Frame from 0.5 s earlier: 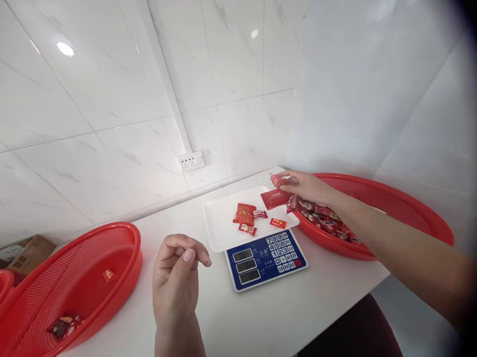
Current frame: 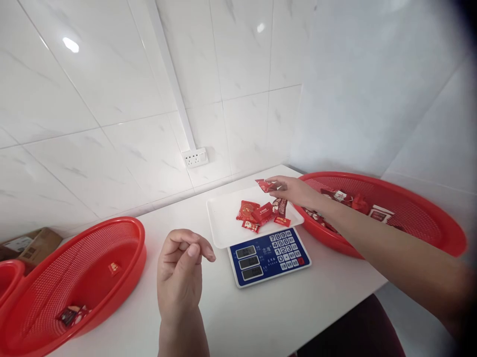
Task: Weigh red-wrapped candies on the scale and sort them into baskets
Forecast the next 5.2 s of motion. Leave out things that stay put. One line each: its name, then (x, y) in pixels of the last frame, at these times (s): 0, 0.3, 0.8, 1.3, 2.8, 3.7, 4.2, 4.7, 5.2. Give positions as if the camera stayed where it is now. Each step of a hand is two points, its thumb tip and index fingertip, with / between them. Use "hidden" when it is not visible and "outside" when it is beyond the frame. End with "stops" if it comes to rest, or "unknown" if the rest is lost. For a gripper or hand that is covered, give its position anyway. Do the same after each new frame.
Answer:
red candy packet with black and white print: (267, 184) (260, 200) (248, 217) stops
small bunch of red-wrapped candies: (280, 206) (283, 221) (301, 229) hidden hidden hidden hidden hidden hidden
left hand: (197, 243)/(199, 243) (195, 246)/(196, 245) (186, 245)/(185, 244) (179, 250)/(176, 252) (187, 266)/(186, 261) (180, 264)/(183, 261) (186, 258)/(187, 255) (199, 243)/(195, 239) (151, 275)/(141, 261)
right hand: (269, 193)/(264, 183) (270, 209)/(259, 199) (289, 211)/(280, 200) unknown

